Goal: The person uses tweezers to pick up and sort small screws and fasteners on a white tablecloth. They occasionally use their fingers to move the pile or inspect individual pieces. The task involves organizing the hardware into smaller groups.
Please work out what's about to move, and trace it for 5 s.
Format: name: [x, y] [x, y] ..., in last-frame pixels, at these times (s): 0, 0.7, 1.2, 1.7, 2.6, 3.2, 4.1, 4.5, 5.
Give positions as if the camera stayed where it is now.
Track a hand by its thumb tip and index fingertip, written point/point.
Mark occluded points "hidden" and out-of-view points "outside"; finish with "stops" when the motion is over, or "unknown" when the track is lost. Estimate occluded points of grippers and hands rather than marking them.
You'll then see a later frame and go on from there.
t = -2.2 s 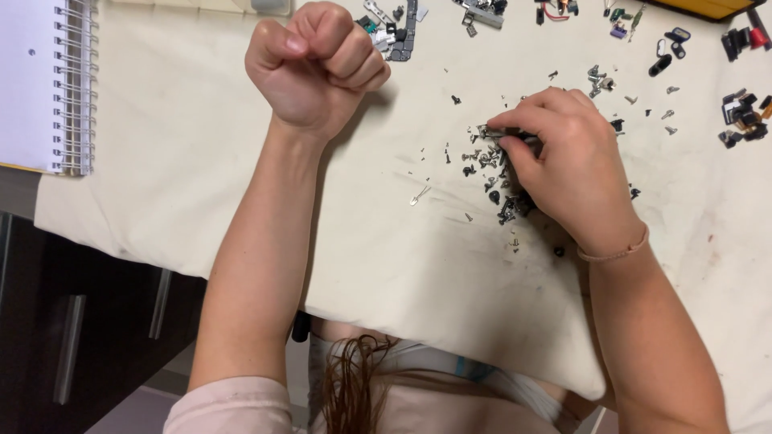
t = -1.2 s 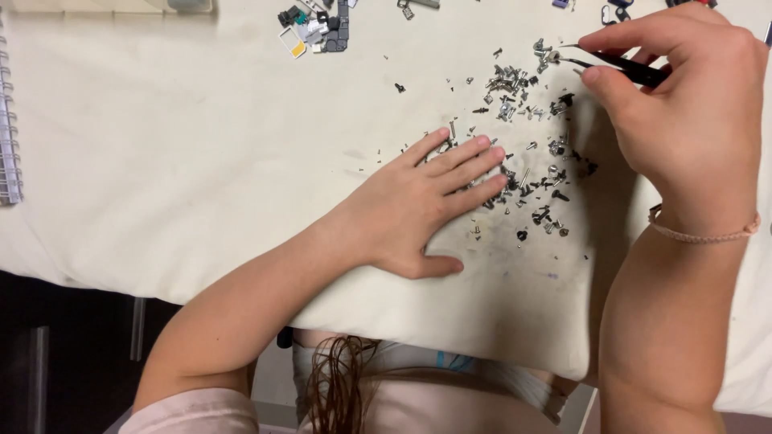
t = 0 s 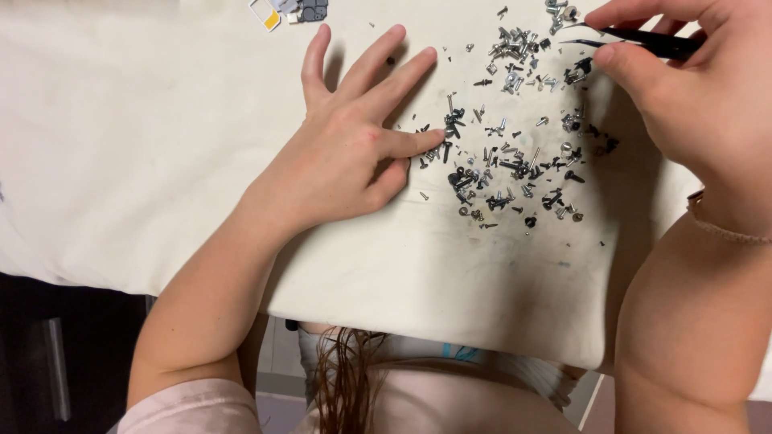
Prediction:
black curved tweezers: [645, 41] [638, 49] [676, 53] [550, 137] [525, 119] [437, 39] [413, 47] [421, 40] outside
small metal clip: hidden hidden hidden hidden [487, 99] outside [386, 34] [390, 22] outside
left hand: [393, 154]/[442, 143] [380, 146]/[424, 128] [388, 145]/[431, 84] [394, 132]/[441, 99] [183, 3]/[217, 29] outside/[222, 39] [386, 57]/[382, 36] [382, 49]/[385, 52] [387, 73]/[390, 71]
right hand: [604, 45]/[592, 23] [594, 54]/[584, 28] [633, 56]/[627, 19] [528, 133]/[526, 111] [512, 119]/[508, 106] [413, 29]/[412, 9] [413, 61]/[409, 40] [419, 50]/[415, 29] outside

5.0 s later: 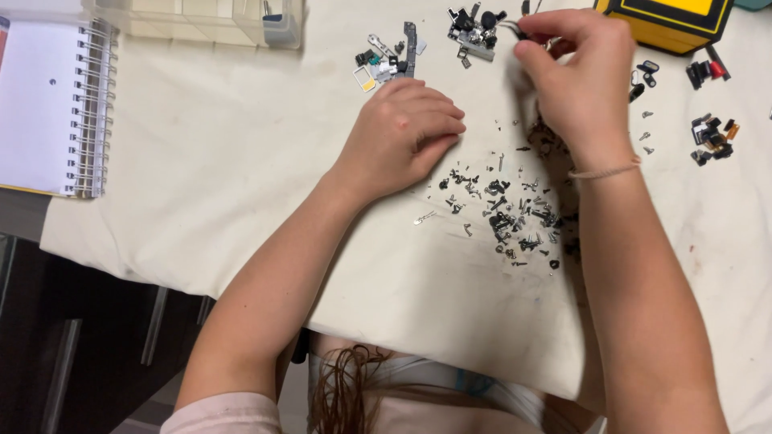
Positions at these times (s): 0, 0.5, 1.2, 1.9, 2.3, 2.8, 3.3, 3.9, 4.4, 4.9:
black curved tweezers: [525, 36] [701, 168] [657, 152] [704, 149] [706, 152] [675, 188] [676, 190] [761, 173] [754, 173] [691, 164]
small black and copper component: hidden [588, 110] [588, 110] [588, 110] [608, 115] [623, 145] [628, 148] [724, 142] hidden hidden
left hand: [459, 134]/[461, 133] [537, 189]/[545, 117] [542, 170]/[549, 129] [600, 136]/[591, 116] [617, 116]/[609, 121] [635, 155]/[628, 152] [627, 151]/[622, 149] [502, 133]/[514, 135] [536, 183]/[555, 164] [567, 315]/[591, 242]
right hand: [525, 44]/[516, 23] [687, 153]/[693, 137] [648, 144]/[652, 131] [697, 134]/[699, 118] [692, 141]/[702, 122] [663, 170]/[653, 146] [657, 164]/[647, 159] [747, 157]/[730, 165] [744, 156]/[752, 131] [690, 148]/[680, 138]

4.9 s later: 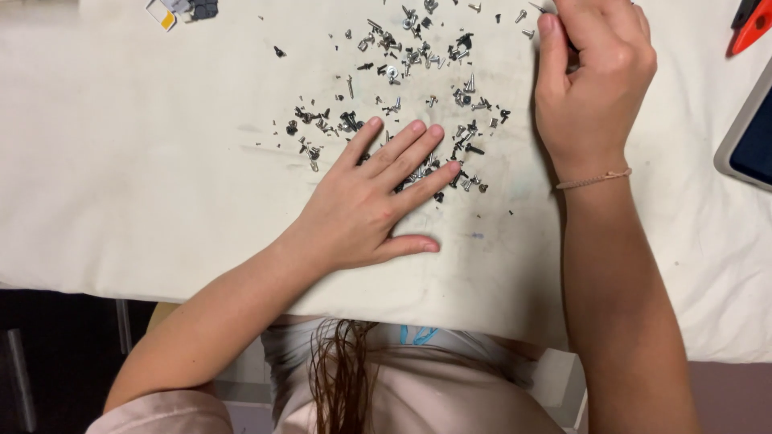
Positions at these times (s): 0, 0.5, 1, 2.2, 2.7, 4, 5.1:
black curved tweezers: [564, 41] [545, 145] [538, 147] outside [519, 160] [515, 161] outside
pile of small screws and fasteners: [410, 151] [430, 157] [403, 159] stops
small silver metal piece: hidden hidden hidden hidden [473, 145] [470, 145] outside
left hand: [442, 252]/[460, 164] [438, 175]/[446, 134] [198, 33]/[245, 74] [193, 123]/[137, 91] [189, 113]/[129, 90] [187, 109]/[128, 86] [264, 230]/[224, 185]
right hand: [558, 19]/[546, 8] [520, 131]/[520, 118] [512, 126]/[512, 118] outside [484, 143]/[488, 132] [481, 140]/[482, 132] outside

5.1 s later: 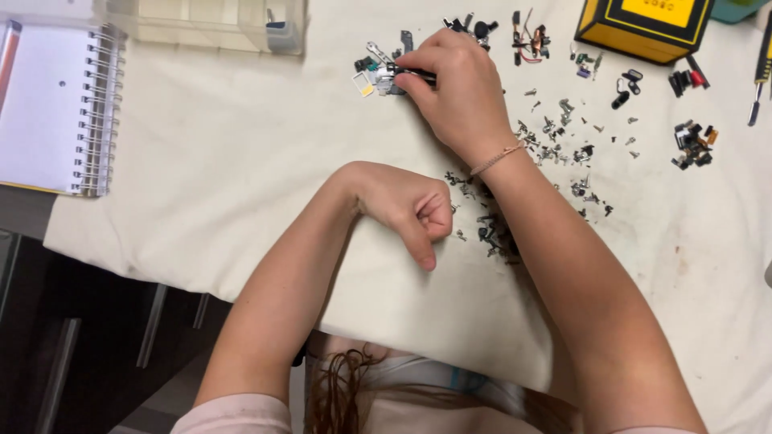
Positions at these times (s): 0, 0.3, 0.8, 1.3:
black curved tweezers: [415, 74] [623, 155] [624, 225] [624, 217]
right hand: [400, 77]/[397, 65] [595, 133]/[600, 122] [600, 202]/[606, 192] [600, 192]/[604, 182]

